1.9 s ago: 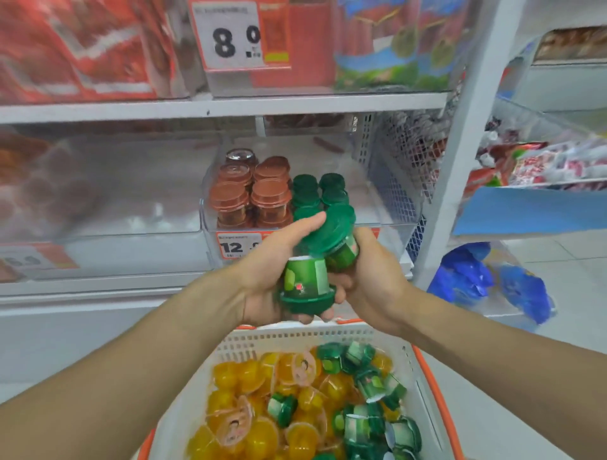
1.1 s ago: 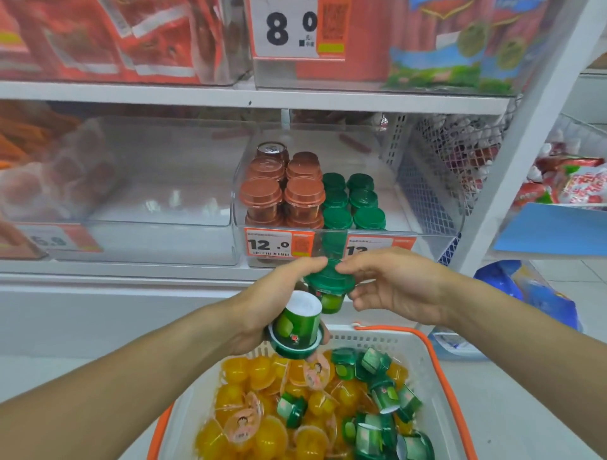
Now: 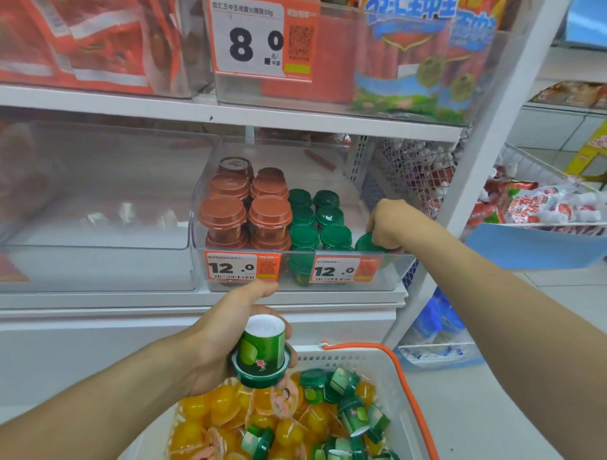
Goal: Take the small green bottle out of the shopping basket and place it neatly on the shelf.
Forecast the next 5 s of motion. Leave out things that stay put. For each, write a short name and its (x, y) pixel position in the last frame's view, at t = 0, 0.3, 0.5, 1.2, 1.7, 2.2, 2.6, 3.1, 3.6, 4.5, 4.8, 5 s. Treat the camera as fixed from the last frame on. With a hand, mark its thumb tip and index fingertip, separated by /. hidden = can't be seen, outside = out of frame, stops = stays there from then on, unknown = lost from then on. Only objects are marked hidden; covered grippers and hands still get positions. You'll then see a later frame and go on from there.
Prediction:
small green-lidded cup: (361, 264) (374, 254) (374, 256) (380, 264) stops
small green-lidded cup: (261, 351) (261, 351) (261, 354) (275, 354) (282, 338) (296, 283) (290, 269) (317, 246) (362, 220) (367, 238) stops
left hand: (280, 291)/(284, 329) (279, 291)/(288, 342) (281, 293)/(289, 345) (288, 337)/(282, 342) (285, 310)/(295, 324) (293, 277)/(308, 276) (299, 295)/(289, 271) (302, 305)/(286, 277) (276, 302)/(283, 306) (276, 307)/(282, 314) (277, 308)/(283, 315) (277, 312)/(282, 322)

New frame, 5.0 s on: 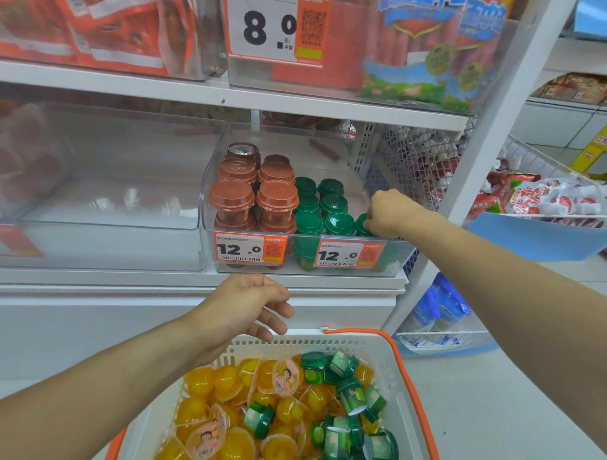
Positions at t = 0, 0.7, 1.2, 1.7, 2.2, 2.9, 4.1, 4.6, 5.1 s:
small green-lidded cup: (314, 366) (314, 366) (310, 362) (308, 356) (327, 287) (366, 193) (361, 205) stops
small green-lidded cup: (258, 419) (258, 419) (259, 403) (260, 401) (316, 356) (302, 258) (326, 271) (336, 258) (358, 175)
left hand: (283, 292)/(287, 301) (267, 425)/(251, 393) (268, 397)/(250, 395) (268, 377)/(287, 387) (314, 281)/(348, 331) (314, 227)/(326, 250) (328, 245)/(343, 270) (329, 223)/(353, 260) (322, 238)/(338, 271)
right hand: (369, 221)/(381, 223) (314, 379)/(310, 381) (308, 373)/(308, 344) (304, 343)/(311, 343) (347, 276)/(341, 282) (364, 182)/(369, 172) (358, 189)/(357, 182) (356, 241)/(329, 219) (358, 180)/(362, 167)

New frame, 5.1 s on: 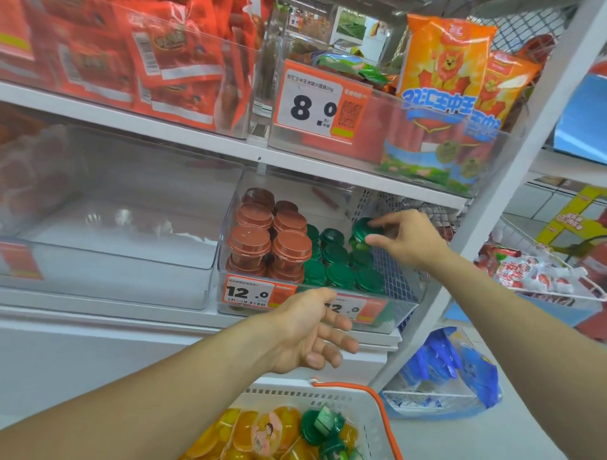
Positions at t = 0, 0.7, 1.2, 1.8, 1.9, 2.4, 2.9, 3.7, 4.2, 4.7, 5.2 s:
small green-lidded cup: (365, 233) (353, 242) stops
small green-lidded cup: outside outside outside outside outside (333, 450) (350, 368) (370, 346) (357, 254) (321, 222) (313, 220)
small green-lidded cup: hidden hidden hidden outside outside outside (327, 445) (353, 407) (300, 400) (299, 360) (297, 341)
left hand: (332, 292)/(344, 326) (337, 314)/(339, 334) (342, 333)/(340, 348) outside outside outside (339, 379)/(361, 413) (353, 333)/(378, 380) (323, 355)/(327, 388) (317, 336)/(320, 360) (312, 308)/(321, 330)
right hand: (365, 238)/(369, 226) (357, 242)/(355, 237) (374, 236)/(355, 233) outside/(346, 451) outside/(342, 442) outside/(337, 428) (335, 365)/(343, 362) (377, 329)/(376, 327) (362, 239)/(365, 242) (319, 217)/(325, 213) (312, 215)/(318, 209)

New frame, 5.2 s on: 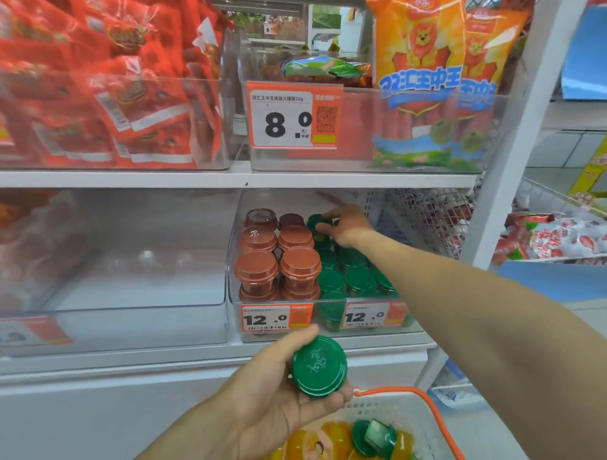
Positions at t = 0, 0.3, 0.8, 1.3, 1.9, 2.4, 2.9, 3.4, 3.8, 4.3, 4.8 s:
small green-lidded cup: (319, 366) (303, 356) (328, 356) (328, 339) (332, 333) (358, 229) (350, 228) stops
left hand: (329, 328)/(343, 349) (314, 311)/(330, 364) (321, 321)/(349, 353) (314, 307)/(352, 358) (313, 319)/(346, 344) (290, 338)/(321, 367) (277, 341)/(307, 381) (285, 342)/(311, 381) (336, 426)/(335, 451) outside outside
right hand: (318, 223)/(324, 215) (333, 245)/(328, 242) (337, 357)/(325, 325) (356, 330)/(340, 317) (355, 325)/(342, 312) (361, 221)/(364, 218) (355, 225)/(354, 217) (364, 217)/(360, 208) (384, 420)/(376, 420) outside outside

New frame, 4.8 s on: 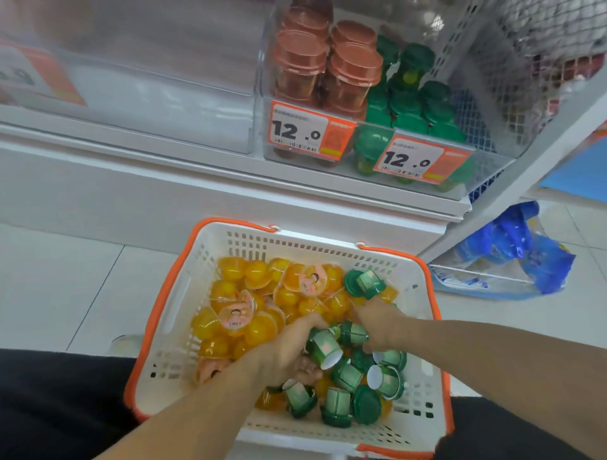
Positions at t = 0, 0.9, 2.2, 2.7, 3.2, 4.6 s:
small green-lidded cup: (353, 334) (413, 253) (457, 69) (444, 81) (445, 76) (449, 72)
small green-lidded cup: (324, 348) (404, 292) (359, 215) (379, 206) (382, 195) (413, 85)
left hand: (330, 329)/(330, 352) (411, 236)/(419, 267) (343, 183)/(340, 179) (377, 174)/(386, 204) (382, 169)/(388, 192) (350, 131)/(351, 176)
right hand: (366, 354)/(359, 323) (404, 215)/(396, 248) (447, 63)/(464, 59) (476, 87)/(469, 74) (473, 73)/(461, 51) (429, 82)/(412, 101)

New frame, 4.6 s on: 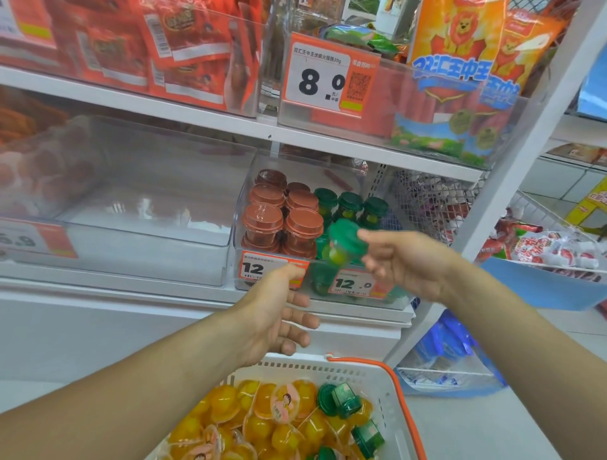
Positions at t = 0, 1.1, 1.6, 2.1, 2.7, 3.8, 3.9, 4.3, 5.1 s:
small green-lidded cup: (343, 243) (329, 217) stops
small green-lidded cup: (341, 399) (341, 399) (342, 398) (343, 397) (307, 373) (367, 226) (367, 221) (361, 220) (356, 221)
small green-lidded cup: outside outside outside outside (269, 444) (261, 325) (264, 327) (277, 331) (282, 326)
left hand: (304, 273)/(309, 305) (303, 311)/(305, 327) (276, 384)/(264, 398) outside (287, 393)/(299, 421) (271, 290)/(280, 305) (274, 295)/(281, 307) (293, 302)/(297, 316) (289, 298)/(300, 311)
right hand: (354, 238)/(347, 246) (343, 203)/(350, 214) (325, 400)/(337, 407) (347, 410)/(358, 383) (300, 354)/(307, 370) (371, 216)/(364, 233) (375, 216)/(369, 226) (368, 213)/(364, 218) (377, 205)/(375, 216)

